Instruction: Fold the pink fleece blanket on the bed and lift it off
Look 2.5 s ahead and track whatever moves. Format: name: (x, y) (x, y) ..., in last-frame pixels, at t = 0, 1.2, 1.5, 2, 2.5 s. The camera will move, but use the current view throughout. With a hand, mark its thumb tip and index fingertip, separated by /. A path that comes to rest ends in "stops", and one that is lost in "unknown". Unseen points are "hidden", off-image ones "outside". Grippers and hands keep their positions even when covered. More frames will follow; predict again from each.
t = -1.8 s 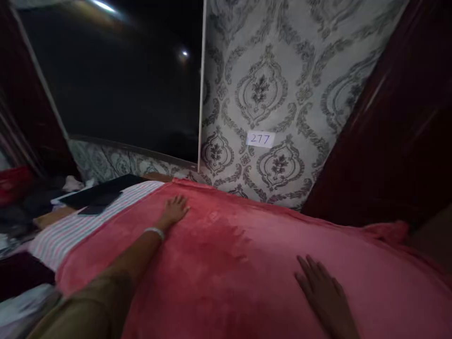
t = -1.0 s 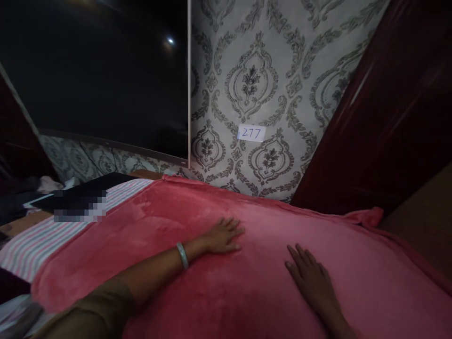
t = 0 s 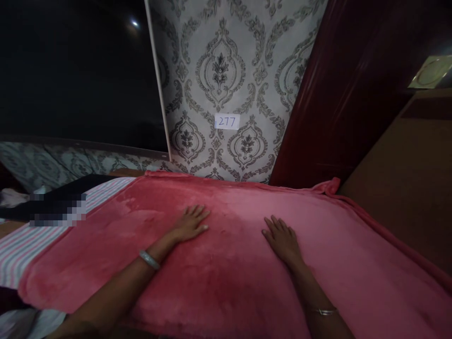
left hand: (208, 227)/(209, 212) (193, 208)/(199, 206) (193, 209)/(200, 207) (193, 209)/(200, 207) (195, 211)/(198, 211)

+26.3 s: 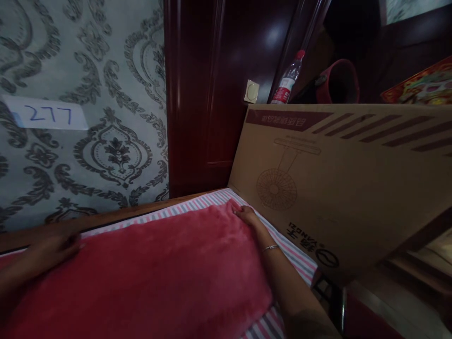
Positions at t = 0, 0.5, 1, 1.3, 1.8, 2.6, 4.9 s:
pink fleece blanket: (92, 292) (92, 293) (72, 329) outside outside outside (100, 292)
left hand: (82, 239)/(78, 246) (84, 241)/(82, 246) (86, 247)/(79, 248) (82, 250)/(84, 243) (80, 255)/(77, 248) (76, 251)/(66, 259) unknown
right hand: (234, 212)/(236, 211) (240, 211)/(242, 211) (242, 211)/(245, 209) (244, 211)/(248, 211) (245, 211)/(249, 211) (248, 210)/(253, 209) (245, 214)/(246, 217)

